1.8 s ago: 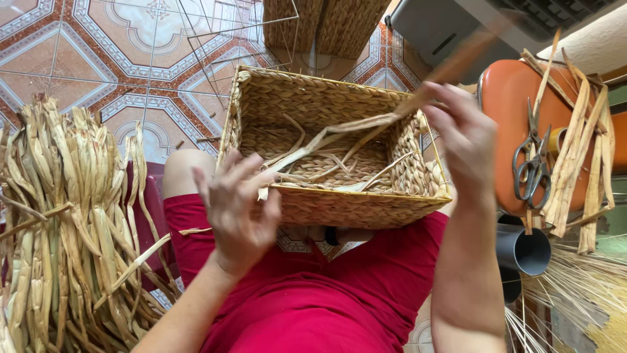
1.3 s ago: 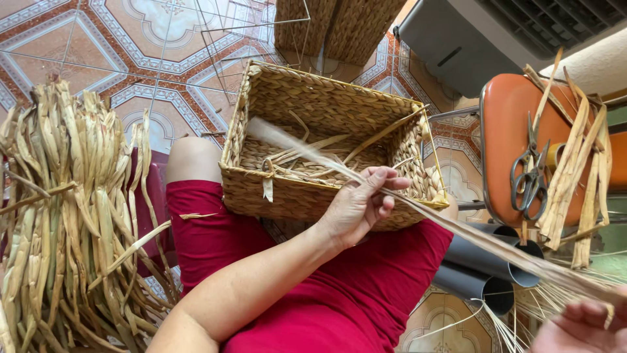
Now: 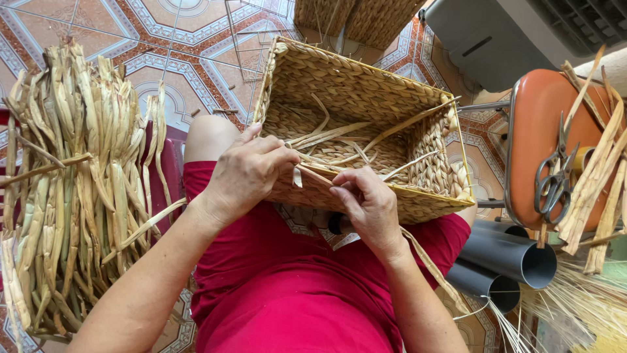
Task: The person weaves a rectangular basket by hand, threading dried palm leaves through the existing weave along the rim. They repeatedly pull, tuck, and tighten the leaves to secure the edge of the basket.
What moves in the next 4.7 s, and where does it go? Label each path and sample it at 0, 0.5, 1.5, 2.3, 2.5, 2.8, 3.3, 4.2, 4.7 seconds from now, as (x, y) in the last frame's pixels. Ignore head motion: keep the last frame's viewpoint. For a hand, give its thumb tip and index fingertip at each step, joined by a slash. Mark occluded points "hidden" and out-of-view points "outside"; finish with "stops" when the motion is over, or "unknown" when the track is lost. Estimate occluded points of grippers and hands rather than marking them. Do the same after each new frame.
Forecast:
long dried palm leaf strip: (404, 233) (401, 231) (406, 226) (346, 208) (385, 209) (443, 51) (399, 35) (420, 32) (412, 16)
left hand: (283, 160)/(293, 156) (291, 169)/(297, 165) (296, 166)/(300, 159) (298, 157)/(295, 158) (298, 158)/(290, 157) (296, 161)/(299, 159) (299, 158)/(295, 161) (299, 156)/(299, 157) (303, 174)/(298, 162)
right hand: (334, 190)/(339, 182) (332, 182)/(338, 175) (297, 179)/(299, 176) (337, 221)/(331, 193) (411, 234)/(388, 219) (509, 68)/(517, 11) outside (432, 4)/(415, 33) (372, 44)/(363, 66)

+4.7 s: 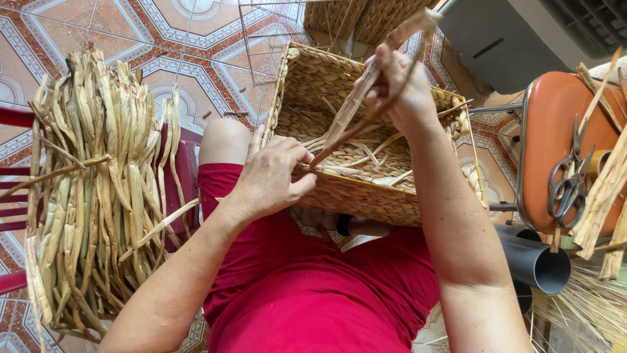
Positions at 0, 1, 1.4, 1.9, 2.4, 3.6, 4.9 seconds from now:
long dried palm leaf strip: (421, 22) (408, 18) (402, 27) (407, 28) (357, 30) (322, 275) (394, 253)
left hand: (312, 177)/(307, 166) (310, 175)/(301, 157) (303, 173)/(302, 161) (307, 172)/(306, 161) (311, 164)/(307, 163) (305, 157)/(300, 163) (302, 170)/(309, 169)
right hand: (381, 49)/(371, 71) (339, 95)/(337, 103) (339, 103)/(337, 114) (328, 135)/(329, 137) (341, 145)/(344, 140) (381, 341)/(366, 337) (389, 178)/(356, 188)

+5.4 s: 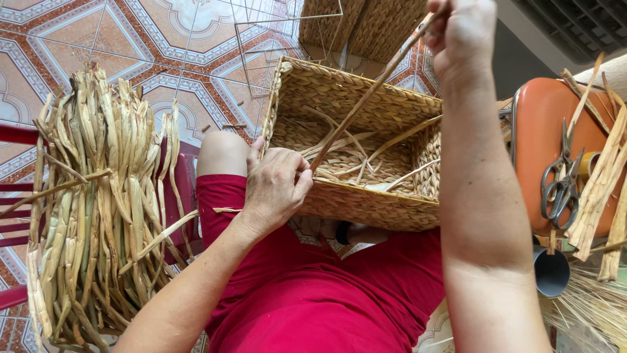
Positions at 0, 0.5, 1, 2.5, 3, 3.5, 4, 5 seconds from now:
long dried palm leaf strip: (402, 54) (459, 48) (478, 55) (324, 41) (318, 89) (326, 270) (439, 270) (431, 35)
left hand: (310, 170)/(303, 172) (309, 167)/(303, 170) (305, 166)/(302, 169) (314, 174)/(307, 169) (314, 168)/(304, 168) (310, 168)/(302, 168) (306, 184)/(311, 179) (315, 166)/(309, 172)
right hand: outside/(439, 2) outside outside/(506, 17) (338, 109)/(333, 128) (313, 203)/(314, 200) (308, 228)/(300, 211) (553, 336)/(500, 312) outside

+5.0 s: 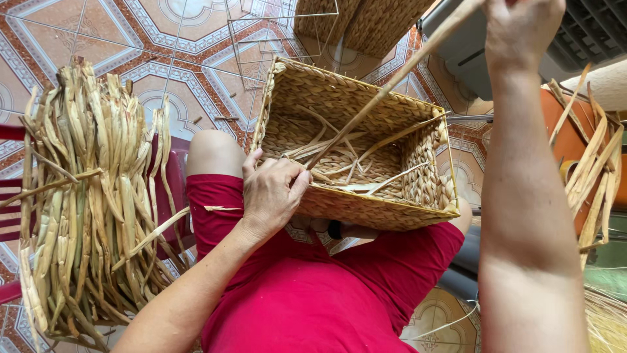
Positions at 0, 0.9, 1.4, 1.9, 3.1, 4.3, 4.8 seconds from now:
long dried palm leaf strip: (426, 49) (386, 97) (390, 92) (328, 103) (335, 253) (343, 283) (399, 45)
left hand: (309, 173)/(303, 178) (305, 189)/(302, 179) (306, 189)/(300, 179) (302, 191)/(301, 184) (304, 173)/(298, 175) (296, 188)/(309, 185) (307, 191)/(304, 180)
right hand: outside (393, 94)/(374, 103) (396, 91)/(377, 101) (350, 109)/(333, 123) (358, 298)/(359, 303) outside outside/(446, 6)

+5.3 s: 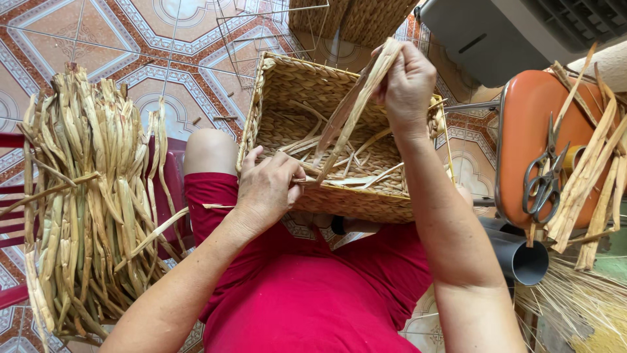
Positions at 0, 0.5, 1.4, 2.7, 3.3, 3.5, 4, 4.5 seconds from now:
long dried palm leaf strip: (387, 54) (368, 71) (308, 88) (408, 70) (395, 74) (397, 71) (396, 67) (363, 76)
right hand: (395, 46)/(376, 58) (376, 65)/(360, 75) (328, 118)/(325, 133) (419, 39)/(404, 48) (394, 61)/(380, 71) (392, 58)/(380, 68) (387, 54)/(377, 73) (357, 64)/(351, 83)

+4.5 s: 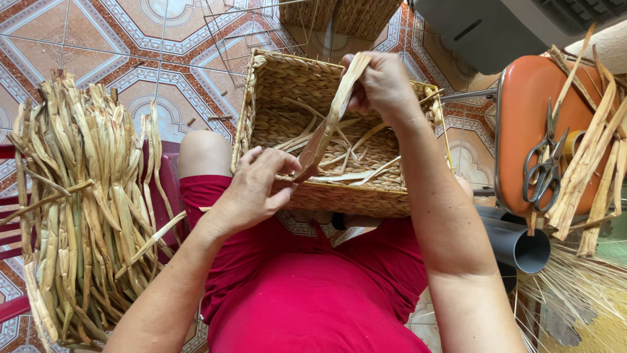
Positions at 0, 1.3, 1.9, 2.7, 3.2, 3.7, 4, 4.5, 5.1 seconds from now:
long dried palm leaf strip: (355, 69) (335, 266) (385, 273) (424, 41) (434, 28) (424, 54) (427, 55) (376, 62) (368, 63)
left hand: (290, 189)/(295, 168) (297, 172)/(292, 173) (298, 175)/(292, 169) (309, 178)/(303, 176) (307, 168)/(299, 172) (312, 184)/(305, 175) (313, 171)/(309, 168) (307, 176)/(305, 167) (302, 185)/(301, 170)
right hand: (349, 56)/(344, 76) (350, 316)/(345, 308) (430, 300)/(407, 299) outside (444, 20)/(422, 39) (410, 70)/(391, 79) (399, 75)/(383, 85) (354, 86)/(342, 102) (337, 98)/(335, 109)

